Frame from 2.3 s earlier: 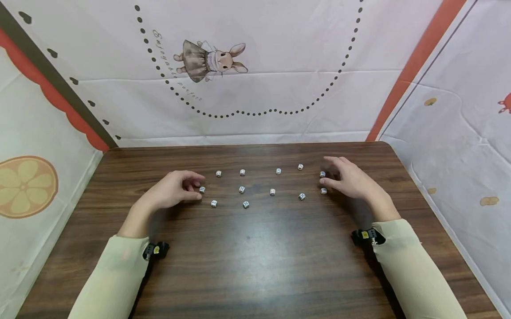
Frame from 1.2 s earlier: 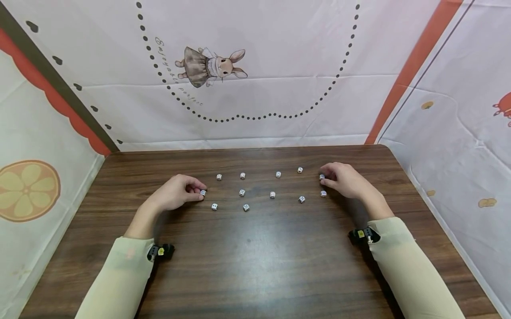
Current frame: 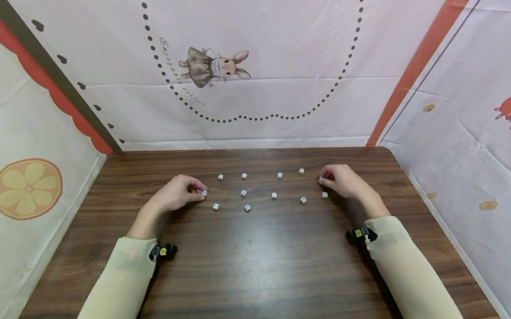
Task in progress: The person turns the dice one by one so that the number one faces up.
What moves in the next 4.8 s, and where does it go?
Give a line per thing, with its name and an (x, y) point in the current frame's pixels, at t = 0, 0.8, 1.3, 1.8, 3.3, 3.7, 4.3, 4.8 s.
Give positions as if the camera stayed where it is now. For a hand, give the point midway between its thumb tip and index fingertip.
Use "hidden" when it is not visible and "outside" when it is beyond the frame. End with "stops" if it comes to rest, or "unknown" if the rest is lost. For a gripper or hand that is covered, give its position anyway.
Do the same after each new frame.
right hand: (318, 180) (313, 180) (317, 180) (317, 180) (312, 182) (314, 182) (309, 176) (298, 172)

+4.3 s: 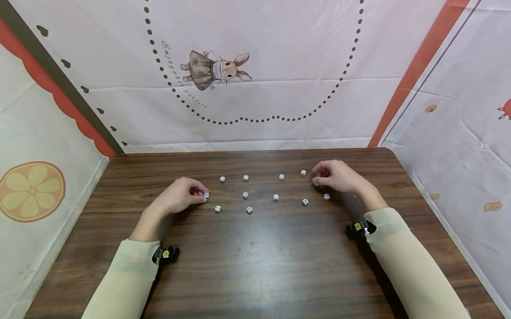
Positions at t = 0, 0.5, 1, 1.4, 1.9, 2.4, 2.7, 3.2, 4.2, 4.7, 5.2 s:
right hand: (311, 177) (300, 173) stops

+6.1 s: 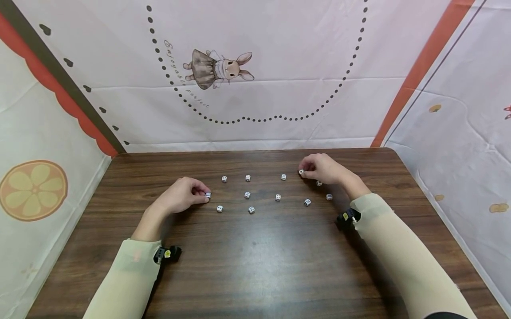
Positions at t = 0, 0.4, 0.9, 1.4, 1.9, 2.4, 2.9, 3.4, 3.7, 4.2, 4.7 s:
right hand: (299, 173) (301, 174) (309, 171) (324, 184) (325, 197) (321, 195) (325, 196) (322, 196) (320, 196) (323, 198) (326, 198)

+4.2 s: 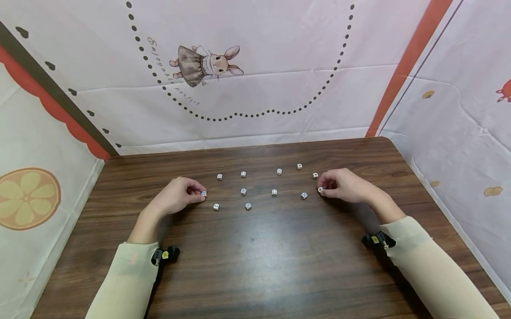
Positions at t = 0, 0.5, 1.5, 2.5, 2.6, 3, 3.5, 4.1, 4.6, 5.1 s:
small white die: (304, 196) (304, 196) (301, 193) (295, 190) (295, 190) (291, 190) (294, 191) stops
right hand: (318, 191) (322, 192) (296, 197) (291, 192) stops

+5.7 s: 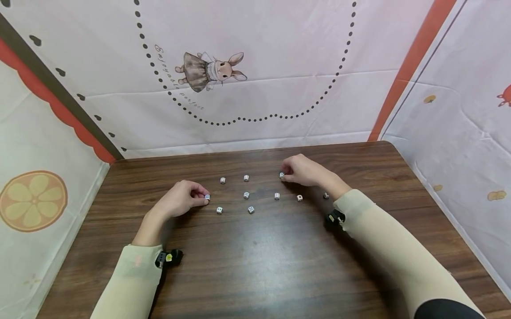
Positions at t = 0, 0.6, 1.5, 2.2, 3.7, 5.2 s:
right hand: (279, 177) (278, 178) (282, 179) (280, 186) (278, 196) (276, 196)

